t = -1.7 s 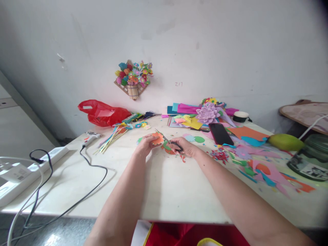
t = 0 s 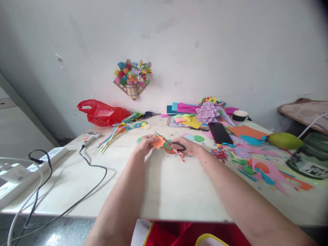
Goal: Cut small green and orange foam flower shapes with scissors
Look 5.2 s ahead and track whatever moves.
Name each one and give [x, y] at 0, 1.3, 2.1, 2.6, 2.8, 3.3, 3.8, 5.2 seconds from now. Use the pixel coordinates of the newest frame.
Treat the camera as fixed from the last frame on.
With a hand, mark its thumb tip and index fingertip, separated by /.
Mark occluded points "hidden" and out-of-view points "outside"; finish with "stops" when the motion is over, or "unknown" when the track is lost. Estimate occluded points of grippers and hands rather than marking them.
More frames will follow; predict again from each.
black-handled scissors: [169, 142] [167, 140] [167, 140] [167, 140] [167, 141] [174, 136] [174, 135] [168, 138]
orange foam flower: [159, 142] [161, 138] [160, 137] [159, 138] [159, 139] [161, 140] [166, 145] [159, 135]
left hand: [158, 140]/[155, 141] [160, 135]/[158, 137] [160, 136]/[158, 137] [159, 137]/[156, 138] [159, 137]/[155, 139] [162, 138]/[158, 141] [168, 143]/[163, 145] [161, 134]/[158, 136]
right hand: [170, 148]/[173, 150] [164, 144]/[170, 146] [162, 145]/[168, 146] [163, 146]/[167, 147] [163, 146]/[166, 147] [167, 140]/[170, 138] [171, 141]/[170, 135] [164, 140]/[167, 144]

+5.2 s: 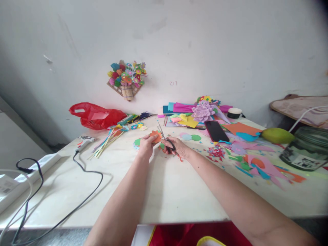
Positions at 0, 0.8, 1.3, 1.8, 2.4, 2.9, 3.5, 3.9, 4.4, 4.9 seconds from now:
black-handled scissors: [166, 139] [165, 139] [165, 139] [165, 139] [172, 135] [171, 135] [166, 140] stops
orange foam flower: [156, 137] [156, 137] [156, 137] [155, 137] [162, 143] [158, 138] [154, 136] stops
left hand: [158, 135]/[155, 137] [158, 135]/[156, 136] [158, 135]/[156, 136] [158, 135]/[155, 136] [165, 142]/[163, 143] [161, 138]/[159, 137] [156, 135]/[153, 136] stops
right hand: [161, 141]/[164, 145] [160, 141]/[164, 145] [161, 141]/[164, 145] [160, 141]/[165, 145] [165, 140]/[168, 135] [165, 141]/[167, 137] [161, 142]/[165, 146] stops

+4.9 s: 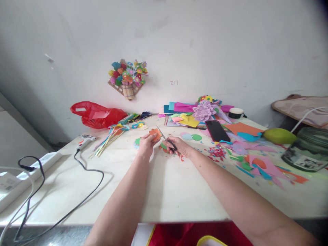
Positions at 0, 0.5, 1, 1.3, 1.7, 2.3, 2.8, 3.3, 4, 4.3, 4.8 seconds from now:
left hand: [157, 134]/[154, 134] [157, 134]/[154, 134] [157, 134]/[154, 134] [156, 134]/[153, 134] [156, 134]/[153, 134] [156, 134]/[154, 134] [156, 134]/[154, 135] [158, 135]/[156, 134] [158, 135]/[151, 126] stops

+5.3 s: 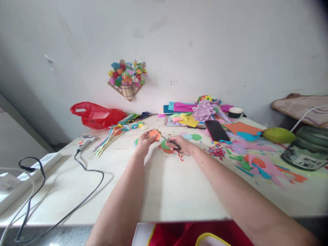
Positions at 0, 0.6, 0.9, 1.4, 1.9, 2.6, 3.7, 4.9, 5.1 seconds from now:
left hand: [158, 135]/[155, 131] [159, 135]/[154, 137] [159, 136]/[155, 137] [160, 136]/[155, 138] [158, 136]/[155, 138] [157, 136]/[154, 137] [159, 138]/[153, 141] stops

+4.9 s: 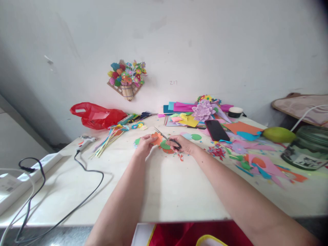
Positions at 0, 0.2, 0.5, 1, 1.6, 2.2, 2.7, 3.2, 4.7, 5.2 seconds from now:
black-handled scissors: [167, 139] [167, 139] [168, 139] [167, 139] [167, 139] [167, 139] [169, 137] [169, 139] [169, 150] [169, 150]
orange foam flower: [157, 139] [157, 139] [158, 139] [158, 139] [158, 139] [156, 138] [156, 137] [157, 137] [161, 139] [163, 140]
left hand: [157, 138]/[152, 141] [158, 138]/[151, 141] [158, 138]/[152, 141] [159, 138]/[152, 141] [158, 138]/[152, 141] [157, 137]/[154, 138] [157, 136]/[153, 138] [158, 136]/[155, 138] [163, 138]/[161, 141] [164, 138]/[163, 141]
right hand: [165, 143]/[170, 146] [165, 142]/[170, 146] [165, 141]/[169, 145] [165, 142]/[169, 146] [165, 143]/[169, 145] [164, 143]/[170, 146] [165, 142]/[168, 143] [167, 144]/[170, 143] [167, 143]/[166, 145] [167, 143]/[165, 139]

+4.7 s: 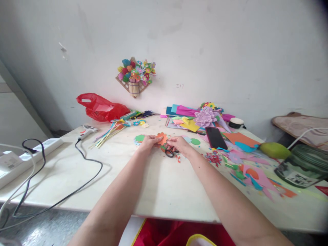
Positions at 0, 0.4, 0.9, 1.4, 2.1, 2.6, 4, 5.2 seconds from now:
black-handled scissors: [167, 150] [167, 150] [167, 150] [167, 150] [167, 150] [167, 150] [175, 134] [176, 133]
orange foam flower: [161, 139] [164, 140] [164, 140] [165, 136] [182, 130] hidden hidden hidden
right hand: [167, 143]/[166, 144] [167, 143]/[165, 139] [166, 143]/[163, 135] [166, 140]/[165, 140] [185, 133]/[183, 132] [180, 138]/[178, 136] [172, 139]/[172, 135] [170, 136]/[172, 131]

